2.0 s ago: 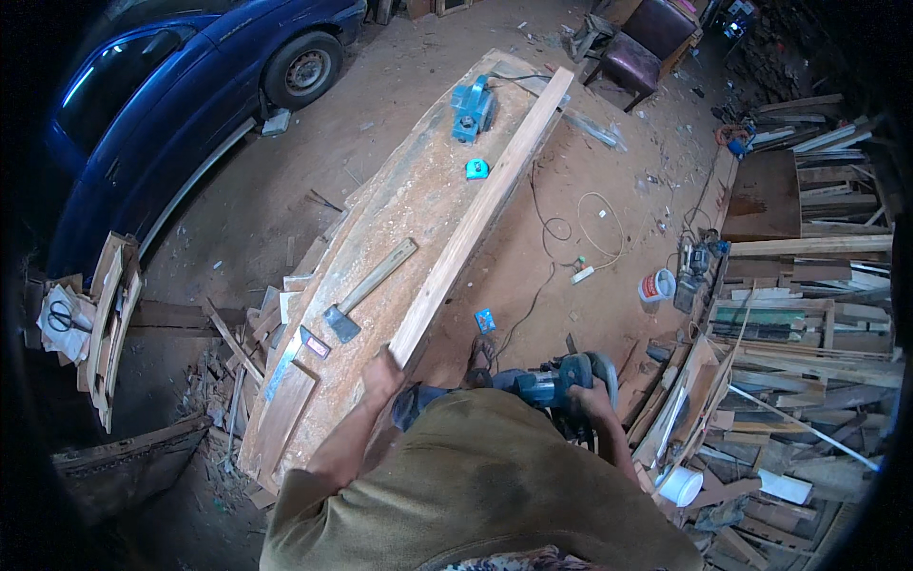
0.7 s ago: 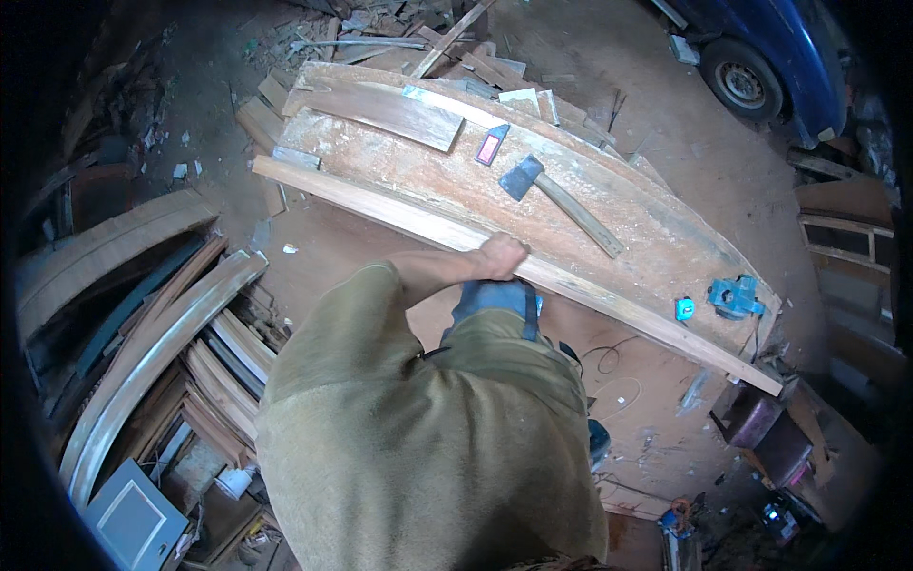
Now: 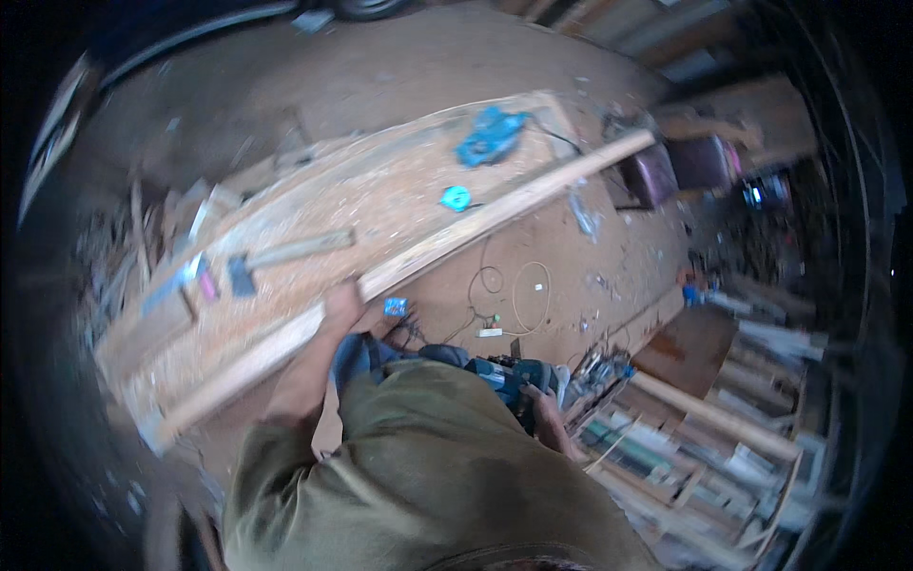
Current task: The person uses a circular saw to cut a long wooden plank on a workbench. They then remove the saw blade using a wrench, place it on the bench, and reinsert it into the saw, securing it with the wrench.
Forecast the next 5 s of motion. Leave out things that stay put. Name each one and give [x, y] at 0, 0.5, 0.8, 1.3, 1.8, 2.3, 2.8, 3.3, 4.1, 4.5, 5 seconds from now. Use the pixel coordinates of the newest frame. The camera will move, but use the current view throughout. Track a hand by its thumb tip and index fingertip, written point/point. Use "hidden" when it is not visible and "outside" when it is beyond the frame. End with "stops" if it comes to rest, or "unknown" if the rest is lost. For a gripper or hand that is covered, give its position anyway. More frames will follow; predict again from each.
teal circular saw with wooden guide: [522, 383] [552, 386] [556, 374] [598, 332] [621, 294] [633, 272] [669, 260] [686, 209] [675, 152] [664, 153] [663, 155]
long wooden plank: [388, 274] [441, 233] [512, 207] [521, 200] [531, 193] stops
left hand: [360, 296]/[355, 281] [400, 284]/[385, 248] [522, 225]/[511, 183] [538, 197]/[534, 176] [558, 173]/[554, 141] [476, 134]/[464, 116] [566, 129]/[559, 114] [659, 187]/[646, 182] [657, 151]/[647, 157] [644, 160]/[638, 163] [643, 161]/[635, 163]
right hand: [527, 387]/[524, 390] [552, 392]/[549, 389] [557, 376]/[556, 375] [594, 336]/[593, 338] [621, 302]/[621, 304] [634, 279]/[633, 281] [674, 263]/[672, 268] [699, 217]/[697, 214] [691, 157]/[685, 152] [685, 157]/[677, 152] [684, 159]/[676, 153]

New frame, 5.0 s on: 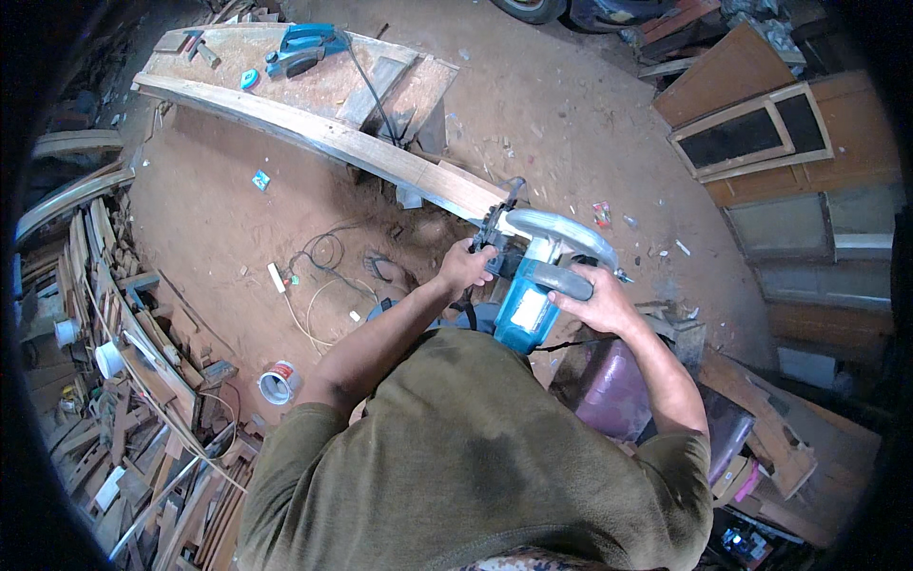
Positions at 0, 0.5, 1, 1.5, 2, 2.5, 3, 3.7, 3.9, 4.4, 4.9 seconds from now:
teal circular saw with wooden guide: [542, 271] [540, 271] [538, 269] [535, 273] [535, 273] [574, 313] [552, 283] [535, 268] stops
left hand: [495, 249]/[493, 251] [493, 250]/[489, 253] [490, 250]/[486, 253] [487, 247]/[479, 252] [487, 250]/[483, 254] [535, 285]/[529, 282] [502, 256]/[496, 257] [487, 248]/[483, 253] stops
right hand: [553, 299]/[562, 285] [551, 300]/[561, 287] [549, 299]/[561, 287] [545, 301]/[558, 289] [552, 305]/[561, 287] [593, 363]/[602, 337] [564, 319]/[574, 298] [547, 300]/[557, 284] [551, 302]/[560, 285] stops

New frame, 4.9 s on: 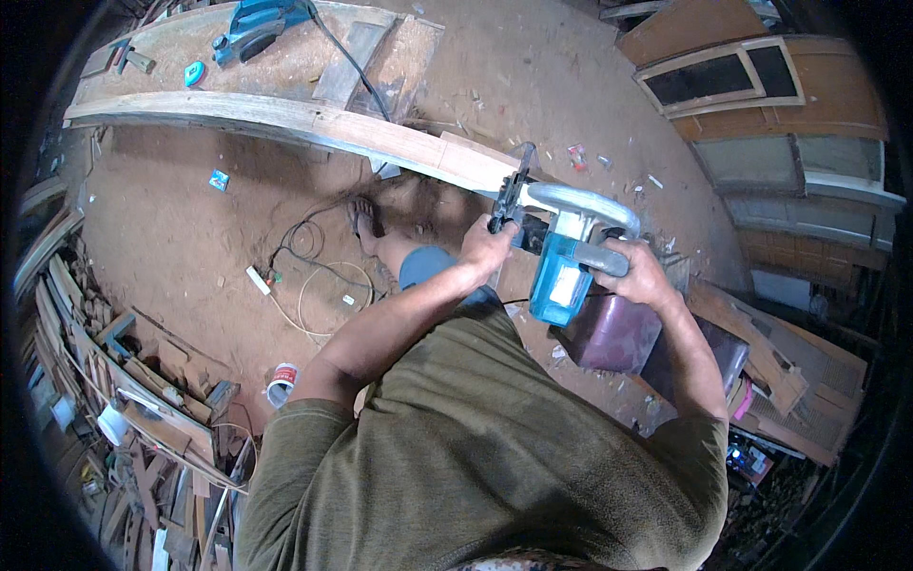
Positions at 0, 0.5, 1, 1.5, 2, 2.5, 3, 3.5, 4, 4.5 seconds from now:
teal circular saw with wooden guide: [571, 240] [568, 240] [566, 237] [562, 242] [560, 241] [599, 241] [424, 159] [225, 95] [187, 84] [178, 95]
left hand: [516, 225]/[507, 229] [515, 224]/[505, 227] [512, 224]/[503, 229] [513, 222]/[503, 223] [515, 222]/[505, 226] [549, 223]/[542, 229] [374, 175]/[359, 157] [215, 137]/[202, 137] [183, 125]/[178, 118] [178, 124]/[174, 123]
right hand: [600, 275]/[600, 261] [598, 275]/[599, 260] [595, 276]/[597, 261] [590, 278]/[594, 258] [589, 278]/[594, 252] [618, 278]/[630, 251] [440, 184]/[461, 156] [197, 110]/[225, 84] [147, 99]/[168, 77] [142, 110]/[161, 88]

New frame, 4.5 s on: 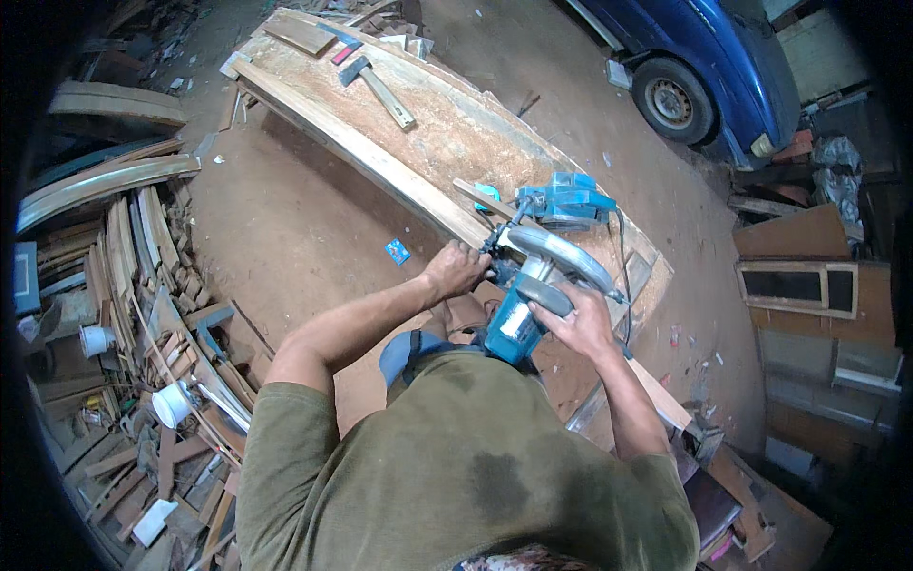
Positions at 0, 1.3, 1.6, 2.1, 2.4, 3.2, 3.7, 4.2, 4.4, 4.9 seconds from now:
teal circular saw with wooden guide: [532, 280] [512, 257] [514, 256] [518, 256] [513, 252] [520, 256] [547, 243] [538, 221] [536, 230] [530, 252]
left hand: [487, 275]/[475, 263] [471, 252]/[459, 236] [499, 234]/[508, 200] [504, 235]/[512, 219] [476, 232]/[480, 196] [342, 435]/[345, 435] [276, 419]/[278, 418] [269, 422]/[272, 421] [215, 397]/[217, 400] [205, 372]/[206, 372]
right hand: [535, 310]/[549, 290] [514, 278]/[528, 266] [514, 280]/[528, 267] [515, 276]/[529, 263] [514, 276]/[528, 265] [527, 242]/[549, 235] [556, 219]/[591, 223] [480, 189]/[516, 179] [394, 163]/[422, 143] [267, 226]/[274, 196]

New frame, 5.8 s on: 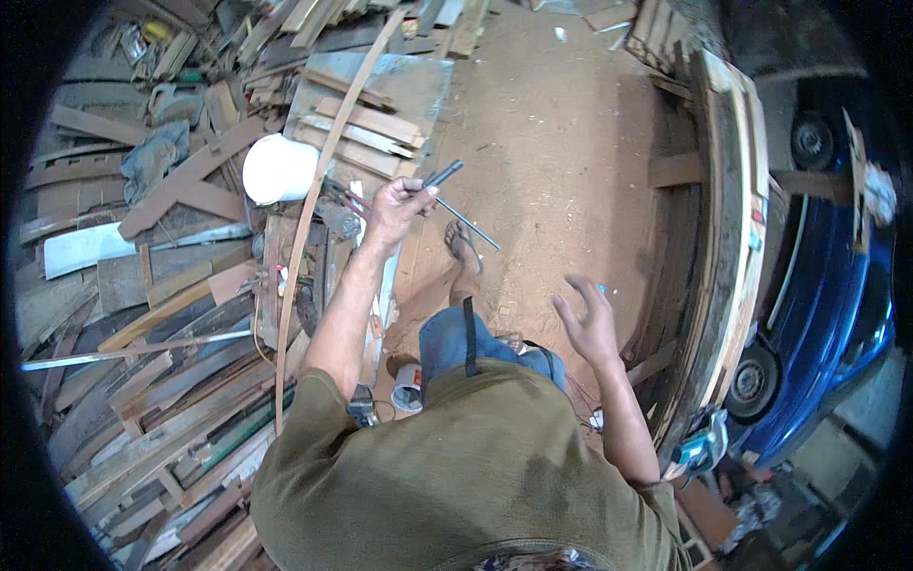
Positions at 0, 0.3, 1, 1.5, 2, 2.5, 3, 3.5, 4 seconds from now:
teal circular saw with wooden guide: [702, 445] [702, 445] [702, 445] [702, 445] [702, 445] [701, 442] [697, 436] [717, 457] [711, 456]
L-shaped hex wrench: [462, 220] [587, 360] [672, 398] [722, 323] [723, 390] hidden hidden hidden hidden
short dark metal tube: [445, 173] [596, 299] [667, 402] [714, 355] [725, 335] stops
left hand: [434, 193]/[428, 188] [578, 331]/[575, 321] [666, 415]/[660, 413] [726, 324]/[717, 323] [727, 387]/[725, 381] [731, 417]/[714, 413] [724, 412]/[712, 415] [711, 448]/[704, 441] [702, 463]/[693, 454]
right hand: [560, 301]/[572, 280] [589, 388]/[594, 371] [675, 414]/[665, 410] [714, 358]/[711, 360] [736, 384]/[729, 376] [727, 454]/[722, 449] [706, 442]/[689, 443] [722, 473]/[720, 466] [717, 464]/[727, 453]

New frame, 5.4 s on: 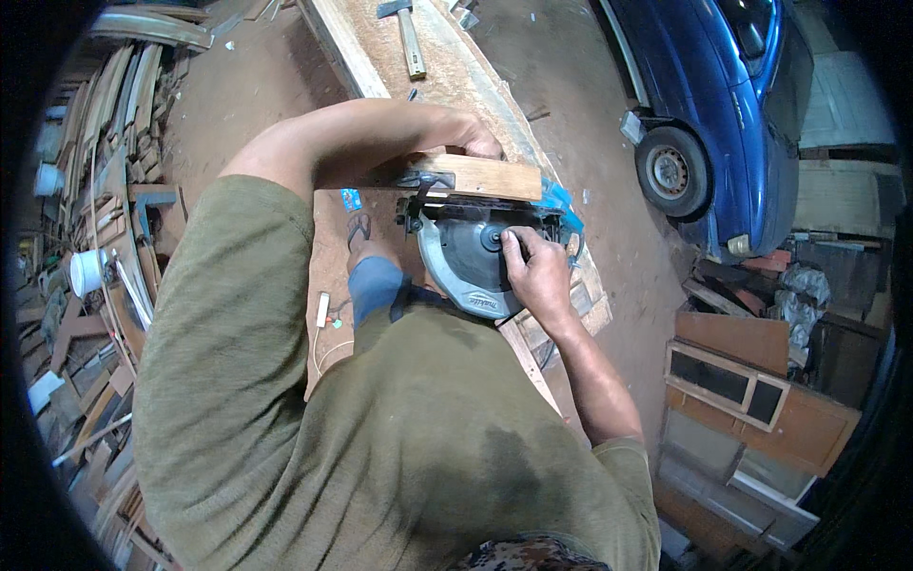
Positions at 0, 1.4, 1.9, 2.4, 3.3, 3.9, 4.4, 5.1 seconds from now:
teal circular saw with wooden guide: [482, 251] [468, 263] [464, 267] [477, 261] [471, 269] [479, 254] [492, 261] [488, 256]
L-shaped hex wrench: [505, 240] [487, 253] [488, 266] [499, 260] [501, 259] [505, 238] [507, 229] [563, 188]
left hand: [513, 158]/[505, 168] [524, 203]/[513, 216] [506, 208]/[508, 211] [511, 211]/[522, 210] [521, 223]/[509, 226] [535, 149]/[513, 165] [495, 255]/[496, 209] [486, 245]/[484, 219]
right hand: [507, 235]/[510, 235] [492, 259]/[496, 248] [498, 278]/[506, 264] [505, 274]/[516, 258] [519, 262]/[522, 253] [532, 246]/[529, 236] [525, 243]/[522, 234] [564, 194]/[561, 181]

